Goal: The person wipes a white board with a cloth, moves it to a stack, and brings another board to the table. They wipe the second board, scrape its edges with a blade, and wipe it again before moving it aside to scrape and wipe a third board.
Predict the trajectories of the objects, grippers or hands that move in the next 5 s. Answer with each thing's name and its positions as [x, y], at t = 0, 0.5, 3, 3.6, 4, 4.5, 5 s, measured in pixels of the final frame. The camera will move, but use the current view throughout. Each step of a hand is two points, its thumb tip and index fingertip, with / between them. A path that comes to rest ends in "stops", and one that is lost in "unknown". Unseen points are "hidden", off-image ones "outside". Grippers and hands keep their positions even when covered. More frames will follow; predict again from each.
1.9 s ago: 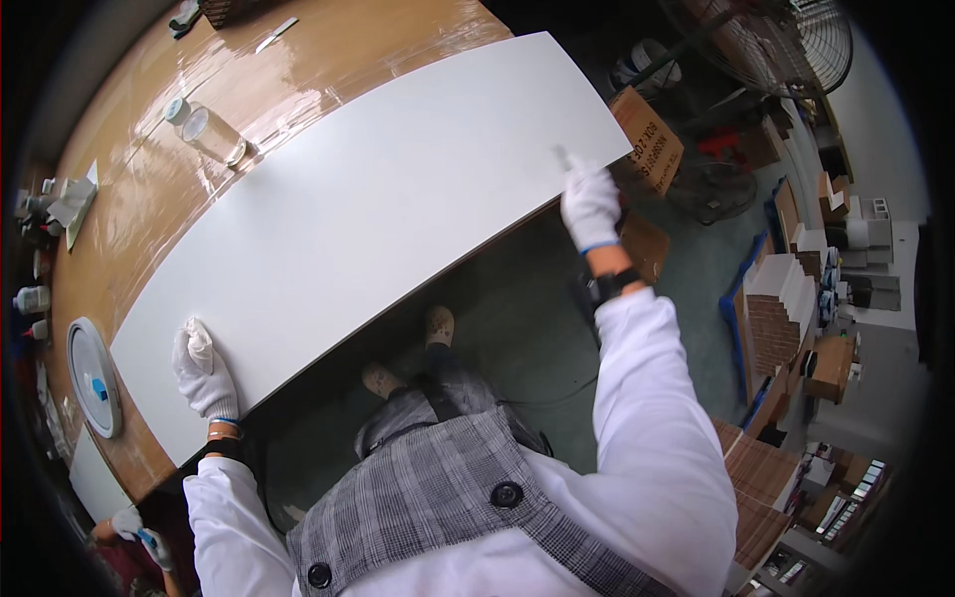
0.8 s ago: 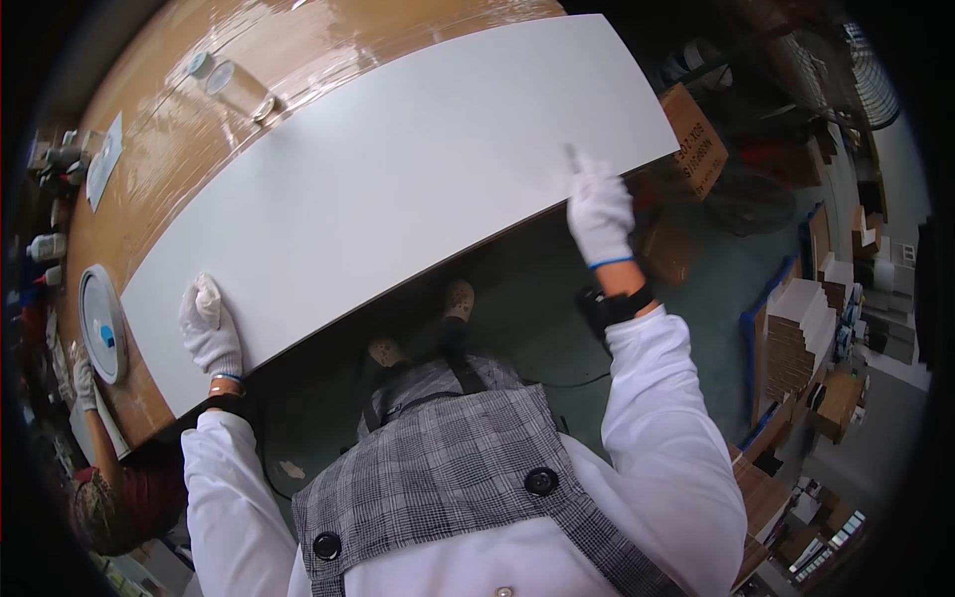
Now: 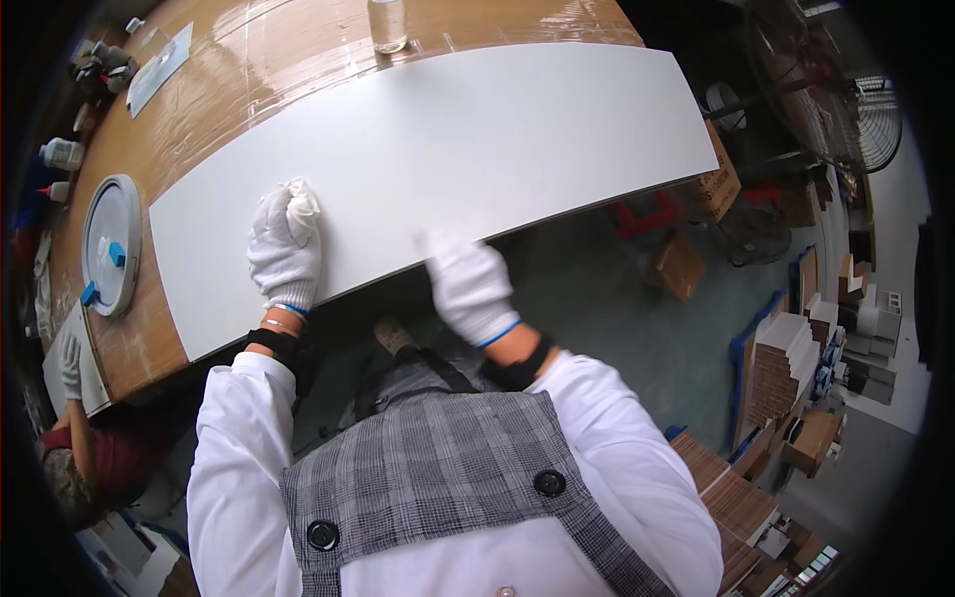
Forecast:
white wiping cloth: [300, 212] [300, 255] [305, 448] [265, 430] [252, 422] [271, 414] [272, 405]
metal scraper blade: [424, 243] [408, 250] [447, 136] [282, 321] [276, 329] [275, 330] [276, 320]
left hand: [302, 217]/[288, 191] [303, 264]/[290, 233] [303, 439]/[292, 424] [271, 431]/[248, 413] [265, 410]/[248, 388] [273, 405]/[250, 366] [276, 398]/[251, 361]
right hand: [440, 259]/[438, 252] [425, 270]/[405, 245] [404, 183]/[394, 160] [266, 349]/[263, 336] [263, 364]/[260, 344] [275, 362]/[264, 338] [270, 358]/[260, 339]

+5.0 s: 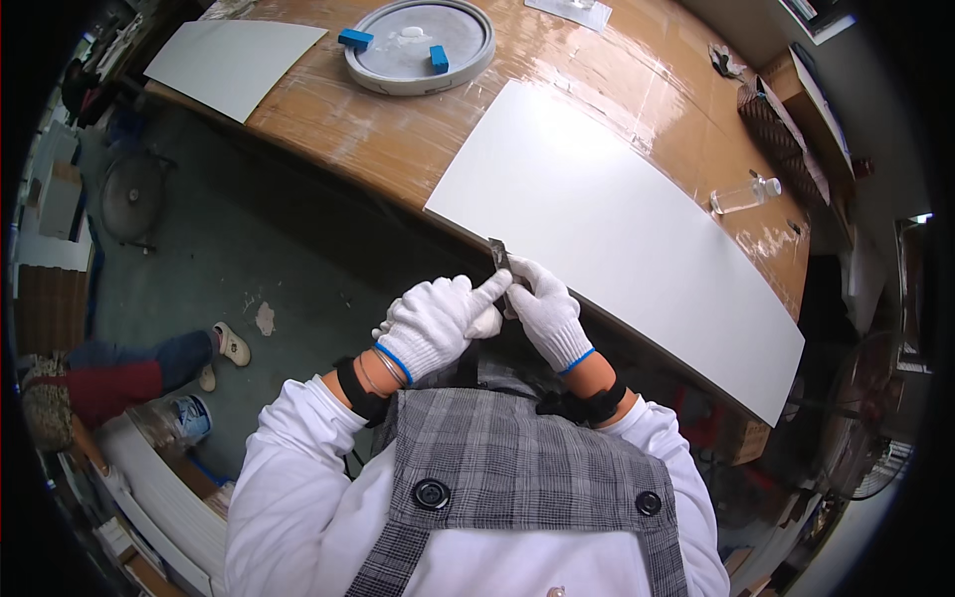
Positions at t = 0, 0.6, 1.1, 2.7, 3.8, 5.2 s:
long white board with drilled holes: [619, 236] [619, 236] [619, 236] [619, 236] [634, 277] [625, 254]
white wiping cloth: [466, 316] [460, 320] [449, 298] [549, 243] [699, 447] [805, 411]
metal scraper blade: [500, 261] [503, 276] [489, 308] [656, 87] stops
left hand: [475, 316]/[497, 273] [477, 329]/[475, 303] [459, 274]/[440, 236] [556, 220]/[567, 217] [691, 245]/[699, 212] [702, 313]/[713, 303]
right hand: [513, 288]/[506, 265] [510, 286]/[495, 272] [490, 313]/[474, 285] [547, 247]/[567, 211] [705, 443]/[701, 435] [809, 407]/[811, 391]

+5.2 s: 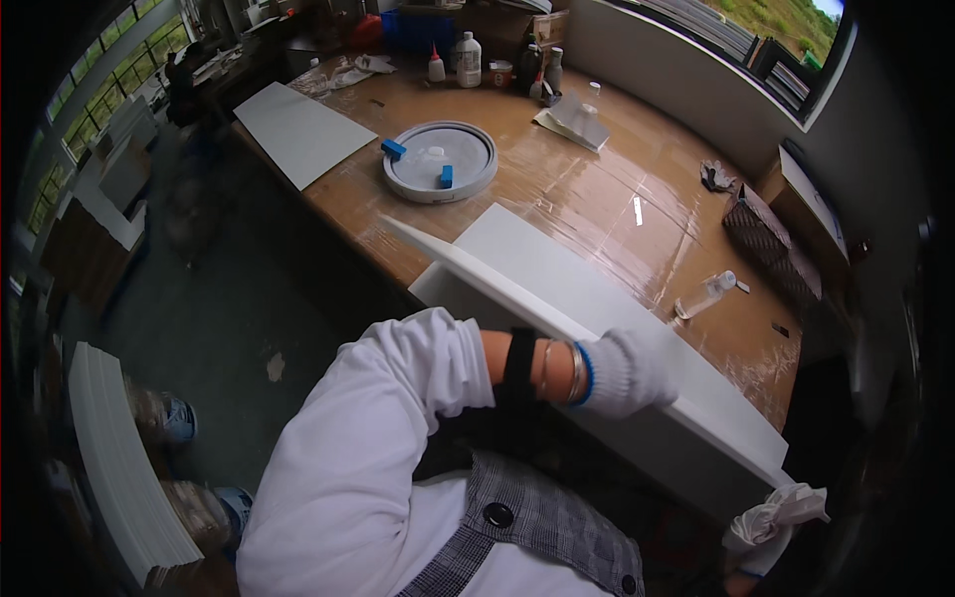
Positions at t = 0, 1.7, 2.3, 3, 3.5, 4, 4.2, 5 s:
long white board with drilled holes: [597, 366] [720, 425] [725, 414] [692, 410] [658, 441] [648, 439] [629, 443] [629, 443]
white wiping cloth: [779, 515] [809, 441] [777, 524] [661, 507] [652, 525] [723, 485] [655, 460] [748, 449]
left hand: [620, 392]/[639, 386] [686, 312]/[660, 288] [666, 286]/[629, 264] [659, 270]/[624, 263] [642, 317]/[618, 305] [621, 358]/[642, 338] [607, 371]/[629, 349] [600, 372]/[621, 353]
right hand: [784, 510]/[787, 494] [808, 436]/[828, 428] [766, 520]/[775, 516] [674, 495]/[673, 494] [666, 521]/[664, 515] [705, 488]/[725, 480] [651, 468]/[672, 448] [753, 449]/[755, 451]

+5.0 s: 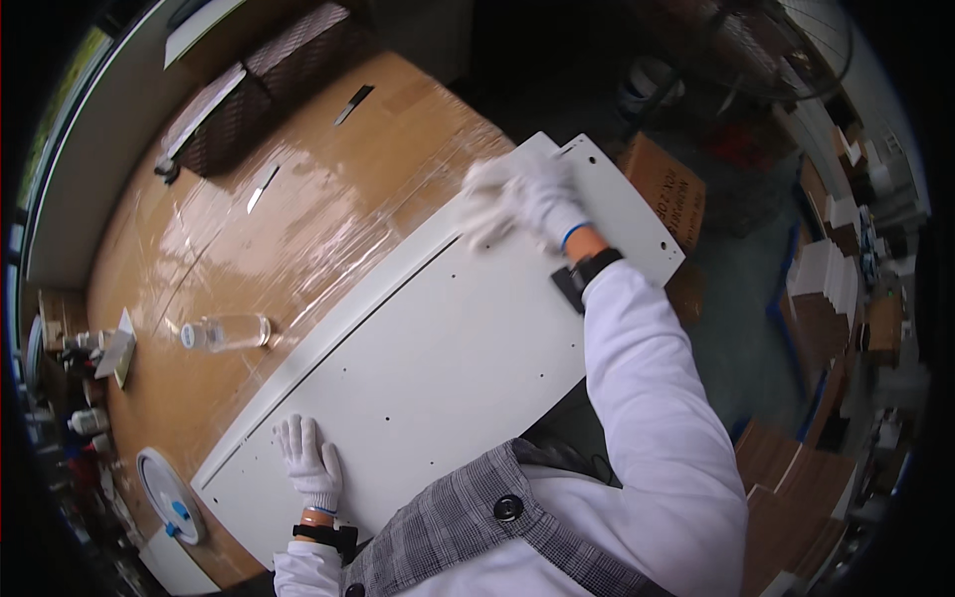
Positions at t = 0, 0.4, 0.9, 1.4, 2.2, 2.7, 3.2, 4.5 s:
long white board with drilled holes: [440, 366] [440, 366] [440, 366] [440, 366] [440, 366] [337, 441] [291, 513] [291, 513]
white wiping cloth: [492, 201] [517, 198] [441, 368] [424, 401] [318, 538] [260, 472] [230, 513] [231, 486]
metal scraper blade: [167, 325] [167, 325] [167, 325] [167, 325] [167, 325] [167, 325] [167, 325] [172, 370]
left hand: [324, 456]/[303, 428] [325, 450]/[308, 423] [326, 448]/[309, 424] [304, 551]/[278, 542] [316, 580]/[308, 574] [301, 557]/[303, 552] [307, 559]/[309, 555] [302, 571]/[309, 568]
right hand: [495, 197]/[503, 185] [521, 202]/[533, 164] [463, 363]/[451, 337] [442, 409]/[439, 378] [298, 528]/[293, 516] [270, 475]/[244, 442] [234, 502]/[219, 494] [185, 377]/[193, 367]

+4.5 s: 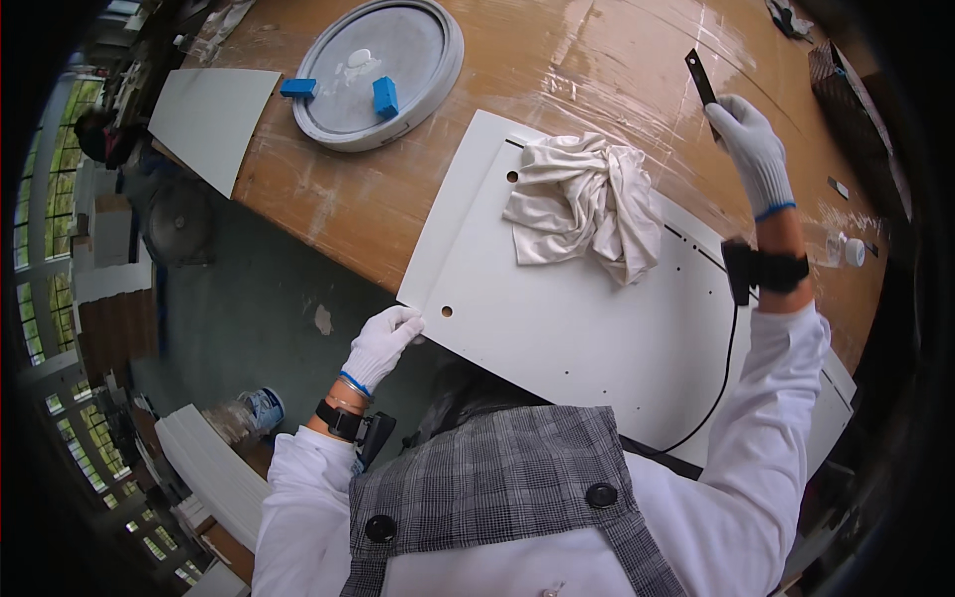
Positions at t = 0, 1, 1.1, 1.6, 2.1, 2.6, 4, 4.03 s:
metal scraper blade: [703, 87] [488, 347] hidden hidden hidden [422, 324] hidden hidden
left hand: [419, 320]/[421, 320] [381, 199]/[381, 188] stops
right hand: [706, 113]/[706, 118] [491, 358]/[513, 334] [442, 345]/[453, 316] [428, 345]/[445, 313] [437, 356]/[448, 321] [440, 355]/[450, 317] [449, 343]/[461, 319] [453, 345]/[463, 320]

